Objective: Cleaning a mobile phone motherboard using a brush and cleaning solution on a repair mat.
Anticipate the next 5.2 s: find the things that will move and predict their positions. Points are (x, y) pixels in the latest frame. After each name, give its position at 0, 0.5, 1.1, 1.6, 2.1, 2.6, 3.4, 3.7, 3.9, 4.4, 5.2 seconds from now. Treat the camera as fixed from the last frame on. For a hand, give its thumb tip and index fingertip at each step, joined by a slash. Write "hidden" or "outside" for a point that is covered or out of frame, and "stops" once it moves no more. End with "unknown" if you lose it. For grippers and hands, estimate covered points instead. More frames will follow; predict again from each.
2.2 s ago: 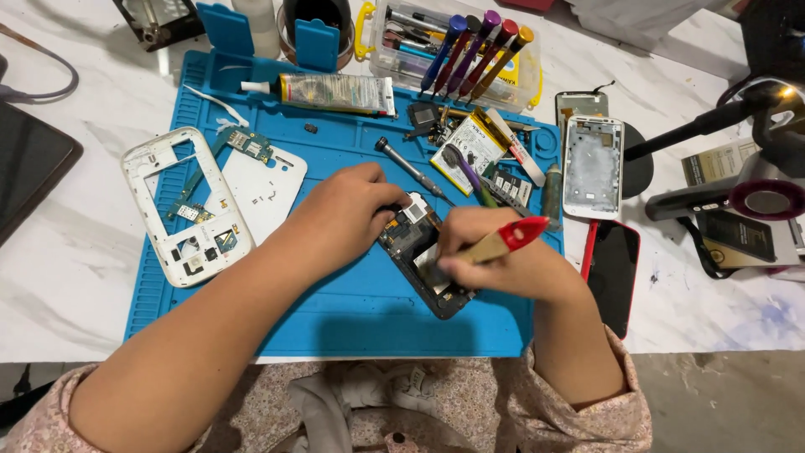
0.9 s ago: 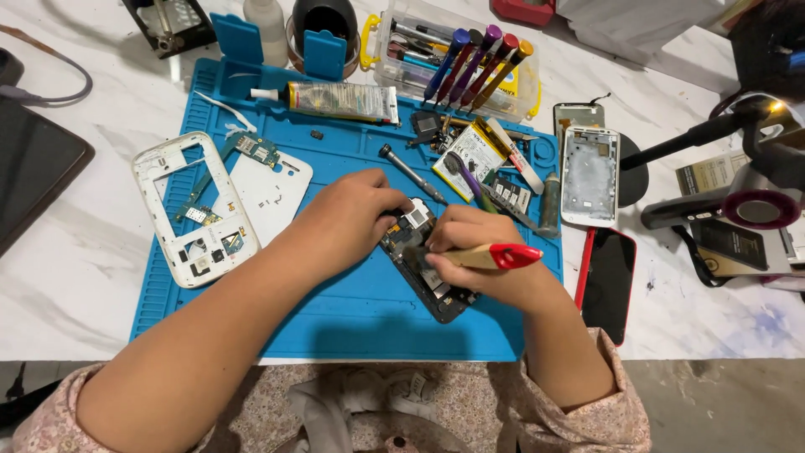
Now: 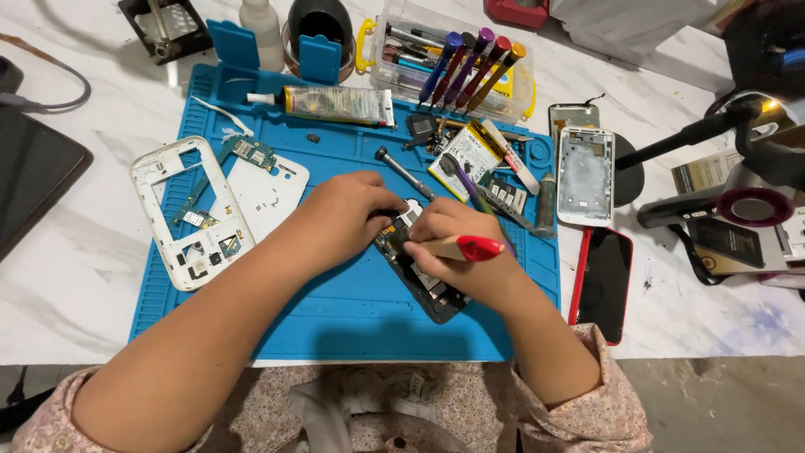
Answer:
wooden brush with red-tipped handle: (453, 248) (462, 211) (471, 189) (485, 192) (499, 198) (489, 202) (539, 258) (532, 278) (563, 289) (532, 306) (526, 313)
left hand: (384, 216)/(397, 205) (380, 218)/(391, 204) (374, 219)/(396, 174) (380, 215)/(398, 191) (379, 217)/(395, 203) (381, 219)/(395, 207) (378, 219)/(394, 210) (412, 248)/(419, 244) (414, 250)/(417, 247) (415, 278)/(419, 261) (415, 278)/(414, 272)
right hand: (407, 242)/(417, 246) (415, 209)/(428, 213) (434, 182)/(439, 186) (441, 185)/(449, 191) (457, 198)/(468, 208) (445, 197)/(458, 205) (504, 255)/(513, 269) (491, 257)/(499, 263) (527, 270)/(530, 281) (482, 286)/(493, 295) (481, 296)/(492, 304)

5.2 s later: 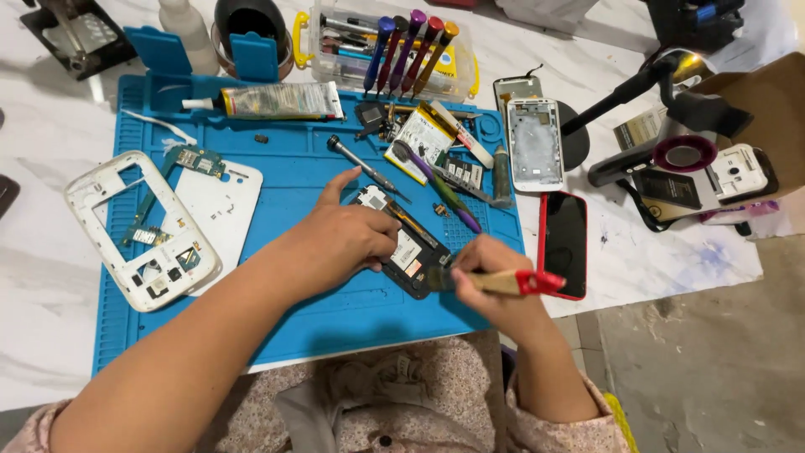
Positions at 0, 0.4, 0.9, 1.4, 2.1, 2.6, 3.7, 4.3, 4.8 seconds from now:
wooden brush with red-tipped handle: (496, 282) (510, 265) (516, 265) (509, 253) (466, 237) (422, 231) (438, 237) stops
left hand: (386, 265)/(384, 259) (382, 263)/(380, 259) (381, 266)/(379, 262) (378, 270)/(380, 260) (357, 271)/(378, 200) (344, 254)/(370, 192) (347, 240)/(359, 204) (352, 200)/(351, 202) (352, 204)/(356, 201)
right hand: (451, 273)/(463, 278) (471, 246)/(478, 255) (476, 242)/(483, 251) (481, 233)/(487, 244) (414, 223)/(430, 218) (382, 217)/(390, 223) (530, 233)/(546, 195) (548, 242)/(594, 211) (588, 249)/(615, 224)

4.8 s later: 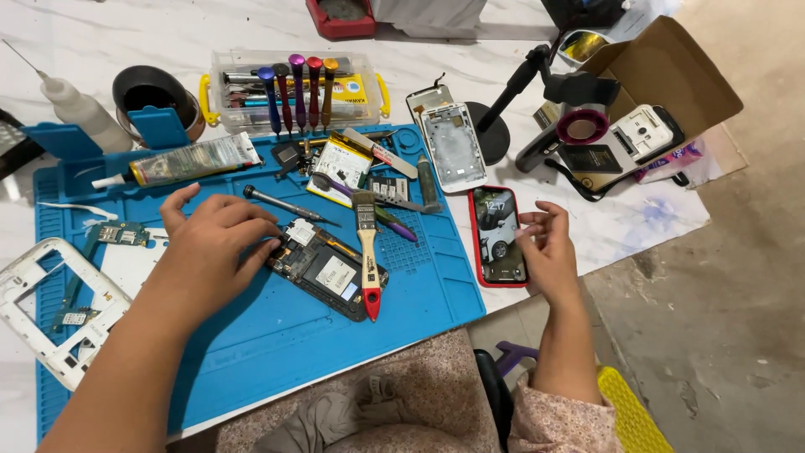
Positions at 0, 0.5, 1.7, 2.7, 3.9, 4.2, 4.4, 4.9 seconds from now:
left hand: (271, 242)/(274, 238) (268, 248)/(272, 245) (280, 255)/(262, 259) (256, 246)/(278, 227) stops
right hand: (519, 233)/(538, 204) (517, 264)/(492, 244) (552, 238)/(534, 258) (539, 231)/(512, 206) (541, 219)/(501, 214) (540, 221)/(501, 215) (535, 220)/(504, 203) (549, 220)/(512, 200)

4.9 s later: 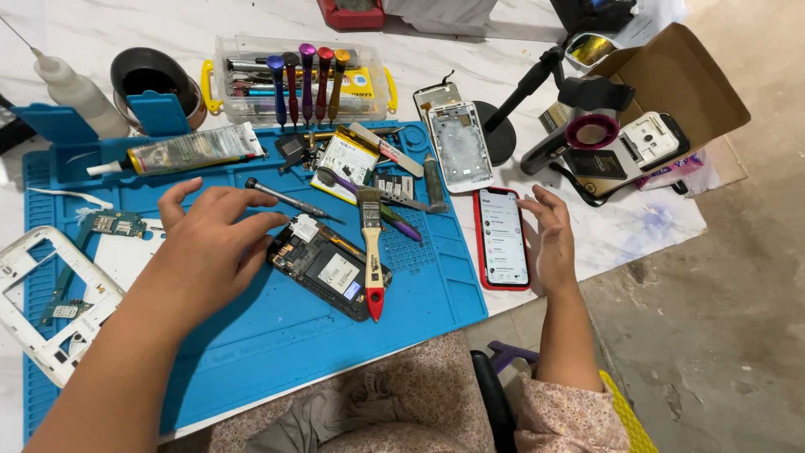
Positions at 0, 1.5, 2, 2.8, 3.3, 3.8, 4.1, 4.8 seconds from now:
smartphone in red case: (502, 238) (502, 238) (502, 238) (501, 238) (500, 239) (490, 211) (398, 213) (345, 238)
left hand: (261, 245)/(282, 229) (260, 245)/(285, 229) (262, 245)/(285, 229) (266, 245)/(287, 230) (263, 249)/(286, 232) (279, 245)/(290, 236) (279, 241)/(292, 234) (315, 278)/(308, 262)
right hand: (558, 226)/(519, 204) (534, 290)/(498, 262) (554, 261)/(521, 234) (528, 232)/(532, 211) (547, 224)/(515, 225) (507, 274)/(514, 202) (412, 329)/(438, 193) (351, 314)/(354, 223)

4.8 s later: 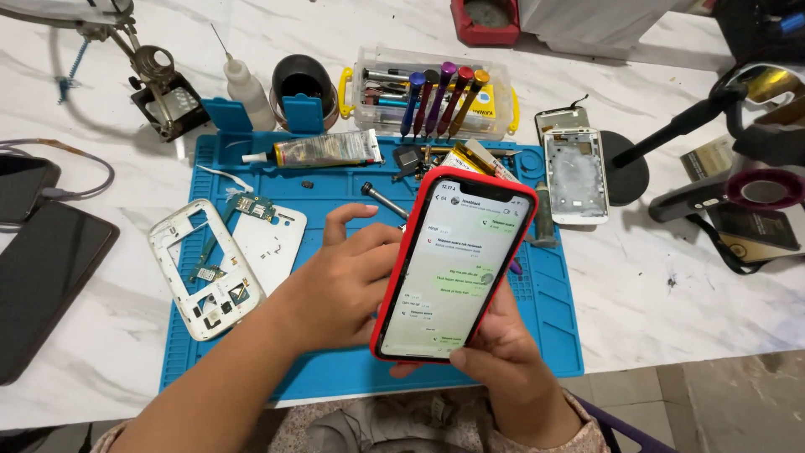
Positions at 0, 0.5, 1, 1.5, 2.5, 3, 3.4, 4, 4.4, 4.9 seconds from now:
smartphone in red case: (453, 267) (445, 273) (440, 282) (439, 312) (435, 331) (434, 330) (432, 333) stops
left hand: (422, 305)/(417, 286) (407, 298)/(406, 290) (403, 309)/(390, 303) (402, 323)/(377, 317) (388, 320)/(366, 326) (401, 325)/(380, 320) (398, 327)/(376, 324) (404, 326)/(384, 318) (403, 322)/(378, 319) (408, 329)/(392, 314)
right hand: (454, 353)/(465, 253) (444, 357)/(462, 253) (443, 362)/(454, 259) (445, 381)/(445, 284) (442, 390)/(452, 297) (445, 386)/(454, 300) (441, 389)/(452, 297) (440, 388)/(449, 298) (436, 385)/(447, 294) (438, 386)/(449, 304)

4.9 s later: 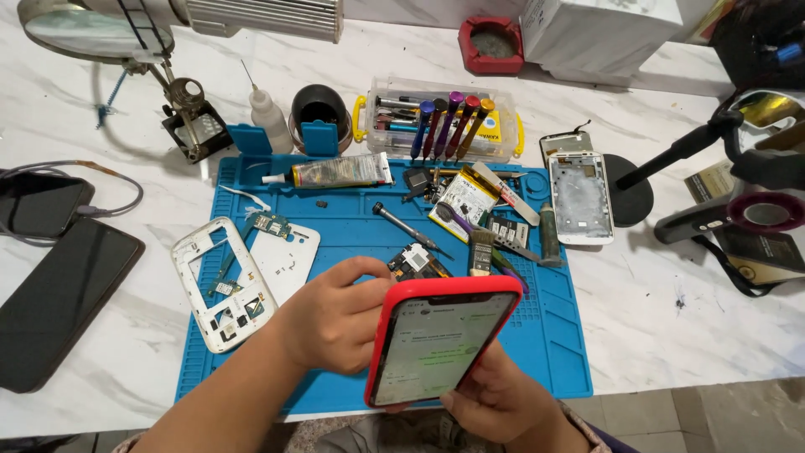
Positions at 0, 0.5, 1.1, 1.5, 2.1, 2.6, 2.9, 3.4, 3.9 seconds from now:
smartphone in red case: (439, 344) (443, 345) (444, 346) (442, 346) (444, 348) (453, 363) (460, 392) (455, 367) (455, 365)
left hand: (422, 339)/(407, 325) (411, 331)/(389, 330) (404, 332)/(386, 332) (412, 334)/(389, 332) (410, 329)/(390, 332) (406, 336)/(411, 326) (399, 351)/(405, 345) (400, 338)/(407, 332) (401, 340)/(410, 328)
right hand: (450, 399)/(461, 318) (450, 398)/(462, 312) (450, 398)/(456, 317) (447, 399)/(457, 315) (449, 400)/(462, 316) (451, 413)/(453, 335) (455, 424)/(429, 380) (456, 415)/(453, 347) (454, 413)/(449, 350)

